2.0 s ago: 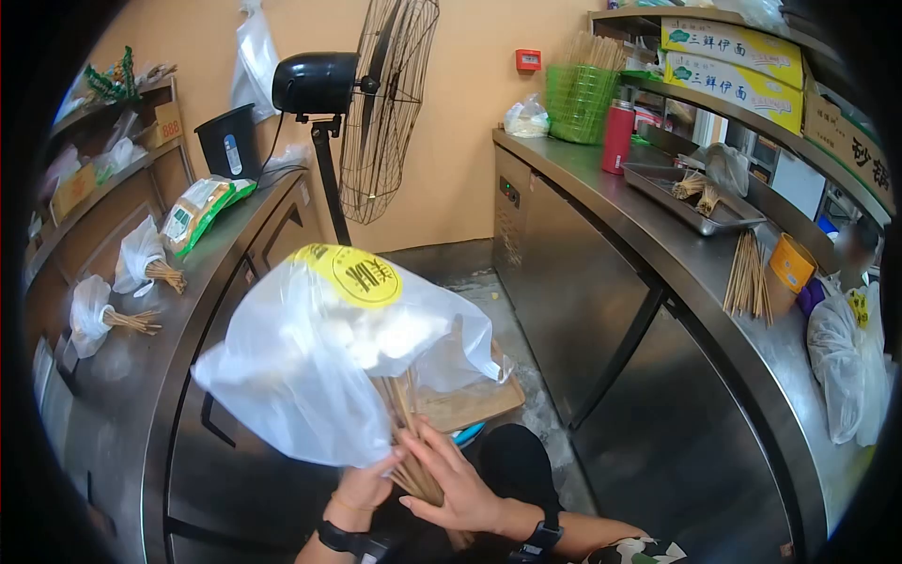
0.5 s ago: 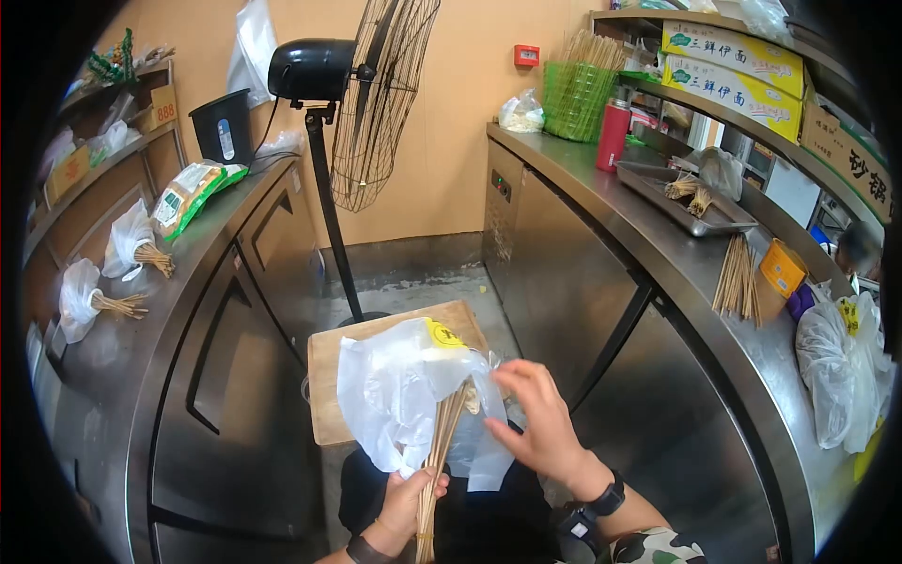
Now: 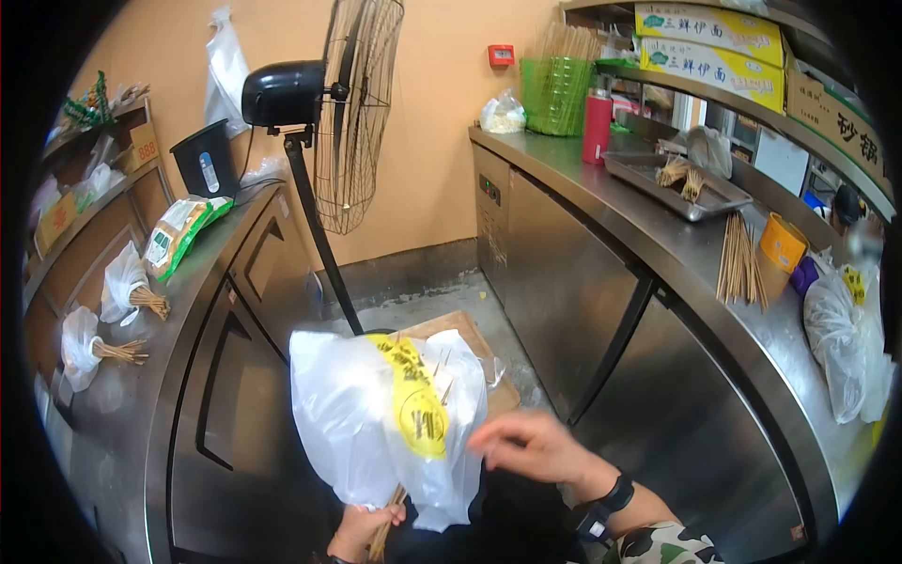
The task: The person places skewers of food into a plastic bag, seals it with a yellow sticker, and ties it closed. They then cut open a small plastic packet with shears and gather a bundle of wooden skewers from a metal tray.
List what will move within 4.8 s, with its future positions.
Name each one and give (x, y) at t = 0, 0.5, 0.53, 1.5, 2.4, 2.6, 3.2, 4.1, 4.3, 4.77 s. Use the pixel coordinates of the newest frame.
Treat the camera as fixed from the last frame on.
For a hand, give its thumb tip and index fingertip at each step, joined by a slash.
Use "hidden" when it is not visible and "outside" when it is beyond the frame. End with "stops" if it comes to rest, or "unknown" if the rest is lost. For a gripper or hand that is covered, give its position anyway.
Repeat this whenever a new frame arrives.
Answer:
white plastic bag with yellow label: (388, 416) (415, 473) (417, 472) (425, 455) (393, 353) (397, 352) (366, 391) (374, 381) (388, 376) (393, 370)
bundle of food skewers: (390, 508) (405, 551) (405, 552) (387, 541) (398, 465) (400, 465) (369, 462) (401, 468) (415, 473) (427, 471)
left hand: (397, 509)/(393, 486) (400, 556)/(389, 515) (400, 556)/(389, 515) (397, 547)/(379, 508) (411, 478)/(381, 441) (413, 480)/(381, 442) (386, 456)/(347, 432) (417, 469)/(376, 445) (419, 477)/(381, 447) (360, 502)/(351, 487)
right hand: (490, 453)/(473, 442) (489, 449)/(474, 435) (489, 449)/(477, 437) (514, 454)/(518, 453) (427, 442)/(422, 442) (437, 435)/(434, 429) (456, 523)/(439, 516) (437, 514)/(430, 471) (425, 520)/(422, 459) (433, 518)/(426, 511)

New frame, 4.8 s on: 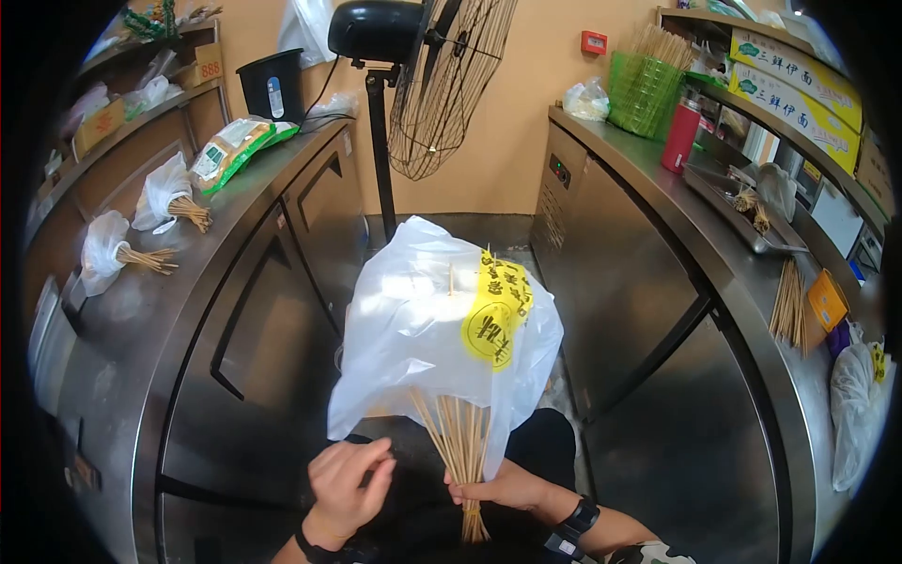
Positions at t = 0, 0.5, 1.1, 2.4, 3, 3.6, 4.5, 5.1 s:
white plastic bag with yellow label: (448, 327) (425, 402) (409, 417) (414, 393) (404, 410) (426, 418) (411, 405) (411, 389)
bundle of food skewers: (459, 440) (498, 493) (502, 496) (427, 453) (428, 457) (450, 467) (438, 459) (452, 454)
left hand: (388, 463)/(384, 445) (334, 380)/(336, 336) (305, 370)/(304, 370) (353, 409)/(360, 404) (384, 463)/(388, 463) (375, 402)/(373, 401) (409, 424)/(410, 406) (436, 459)/(417, 424)
right hand: (454, 491)/(447, 481) (528, 504)/(515, 482) (532, 507)/(522, 491) (476, 460)/(479, 431) (465, 481)/(460, 432) (492, 488)/(475, 446) (483, 497)/(478, 448) (452, 460)/(451, 428)

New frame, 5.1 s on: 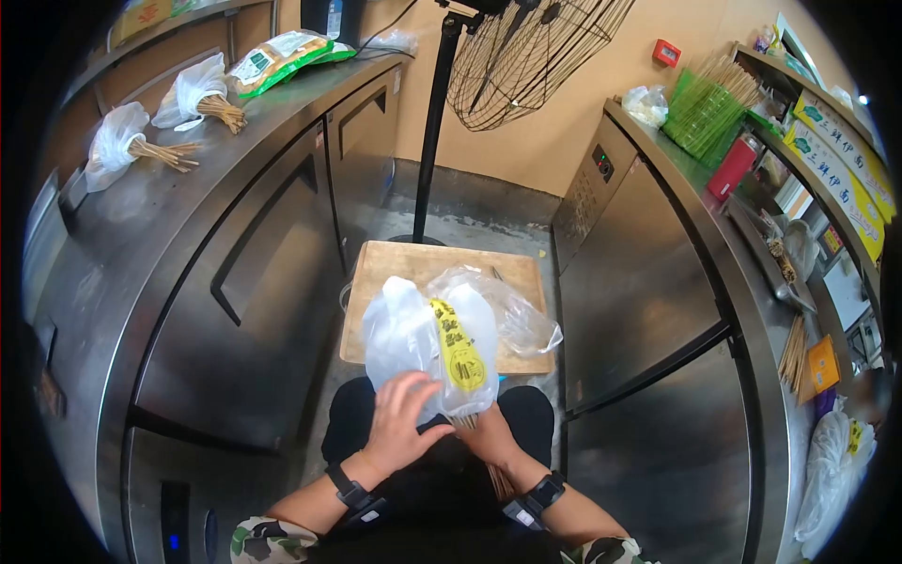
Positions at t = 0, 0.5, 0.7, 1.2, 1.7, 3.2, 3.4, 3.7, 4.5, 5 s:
white plastic bag with yellow label: (430, 345) (429, 331) (434, 335) (425, 345) (426, 349) (464, 362) (462, 361) (461, 359) (458, 352) (448, 350)
bundle of food skewers: (469, 423) (462, 412) (460, 408) (456, 435) (481, 443) stops
left hand: (446, 425)/(436, 384) (365, 375)/(365, 373) (391, 419)/(392, 413) (444, 425)/(434, 399) (397, 437)/(387, 397) (482, 452)/(483, 444) (471, 452)/(473, 452) unknown
right hand: (453, 428)/(459, 394) (449, 419)/(457, 393) (442, 414)/(451, 393) (463, 432)/(464, 415) (486, 407)/(482, 401) (441, 434)/(432, 425) (454, 431)/(446, 427) unknown

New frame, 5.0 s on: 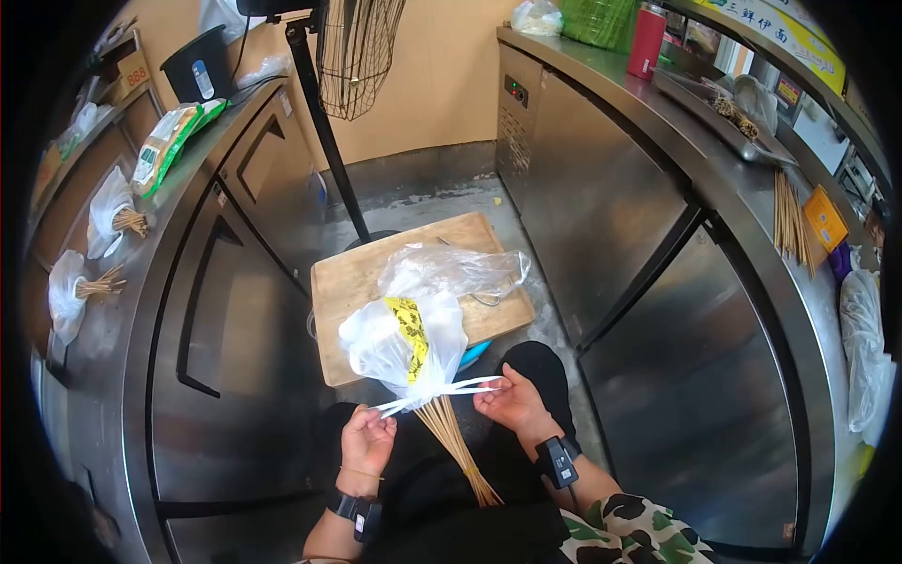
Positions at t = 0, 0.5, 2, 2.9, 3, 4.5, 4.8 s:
white plastic bag with yellow label: (404, 343) (405, 342) (406, 335) (400, 326) (393, 327) hidden (47, 253)
bundle of food skewers: (444, 427) (444, 427) (444, 427) (433, 418) (424, 416) hidden (84, 267)
left hand: (373, 411)/(363, 421) (391, 415)/(401, 394) (444, 402)/(429, 395) (415, 430)/(426, 425) (440, 449)/(455, 438) unknown
right hand: (507, 363)/(506, 382) (499, 359)/(472, 361) (437, 401)/(436, 393) (461, 452)/(445, 446) (460, 465)/(444, 445) unknown

